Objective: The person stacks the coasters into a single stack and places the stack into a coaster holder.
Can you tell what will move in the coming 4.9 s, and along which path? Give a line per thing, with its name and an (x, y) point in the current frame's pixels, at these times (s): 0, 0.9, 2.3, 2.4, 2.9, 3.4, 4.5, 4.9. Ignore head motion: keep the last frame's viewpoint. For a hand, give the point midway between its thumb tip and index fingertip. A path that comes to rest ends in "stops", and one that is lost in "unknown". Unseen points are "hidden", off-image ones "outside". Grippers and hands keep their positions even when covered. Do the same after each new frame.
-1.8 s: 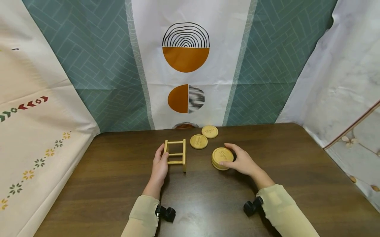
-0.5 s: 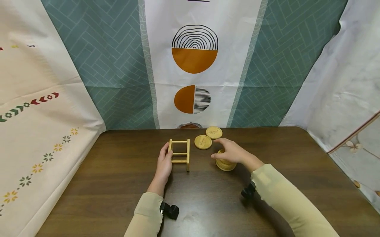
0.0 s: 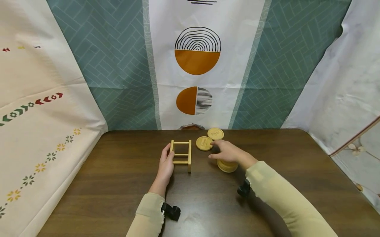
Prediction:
round wooden coaster: (205, 144) (205, 144) (206, 150) (206, 150) (206, 151) (206, 152) (208, 149) (211, 149)

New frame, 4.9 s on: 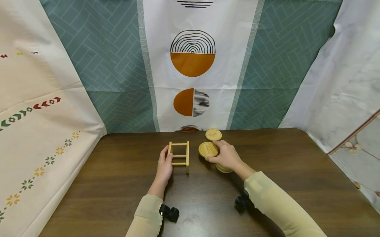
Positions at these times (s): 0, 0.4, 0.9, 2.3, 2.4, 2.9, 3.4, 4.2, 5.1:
round wooden coaster: (208, 150) (211, 150) (214, 152) (224, 155) (224, 155) (226, 157) stops
right hand: (208, 150) (210, 151) (214, 153) (223, 156) (224, 156) (225, 158) (226, 159) (226, 157) (220, 148)

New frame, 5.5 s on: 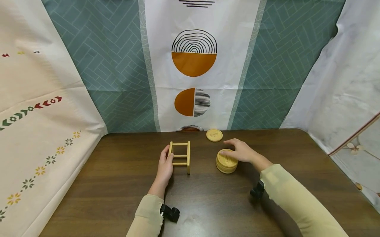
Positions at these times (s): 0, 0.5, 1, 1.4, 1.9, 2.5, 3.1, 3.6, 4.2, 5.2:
round wooden coaster: (214, 135) (214, 135) (214, 135) (214, 135) (214, 135) (214, 135) (220, 138) (227, 141) (238, 147) (246, 152)
right hand: (221, 147) (225, 143) (225, 141) (222, 139) (220, 139) (219, 139) (226, 141) (233, 142) (243, 146) (250, 155)

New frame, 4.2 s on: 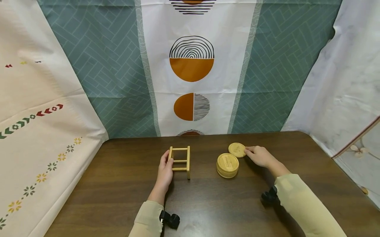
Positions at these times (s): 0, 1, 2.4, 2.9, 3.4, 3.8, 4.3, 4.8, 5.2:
round wooden coaster: (237, 150) (246, 156) (246, 156) (247, 154) (248, 153) (247, 152) (245, 152) (242, 153) (239, 155)
right hand: (243, 149) (250, 159) (247, 155) (248, 154) (248, 153) (248, 153) (245, 153) (241, 154) (238, 156)

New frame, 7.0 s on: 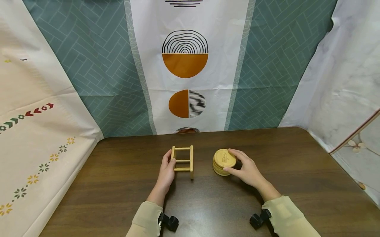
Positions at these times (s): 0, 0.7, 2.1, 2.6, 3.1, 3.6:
left hand: (170, 154) (171, 155) (206, 148) (214, 157) stops
right hand: (225, 160) (224, 160) (227, 158) (227, 157) (230, 155) (231, 155)

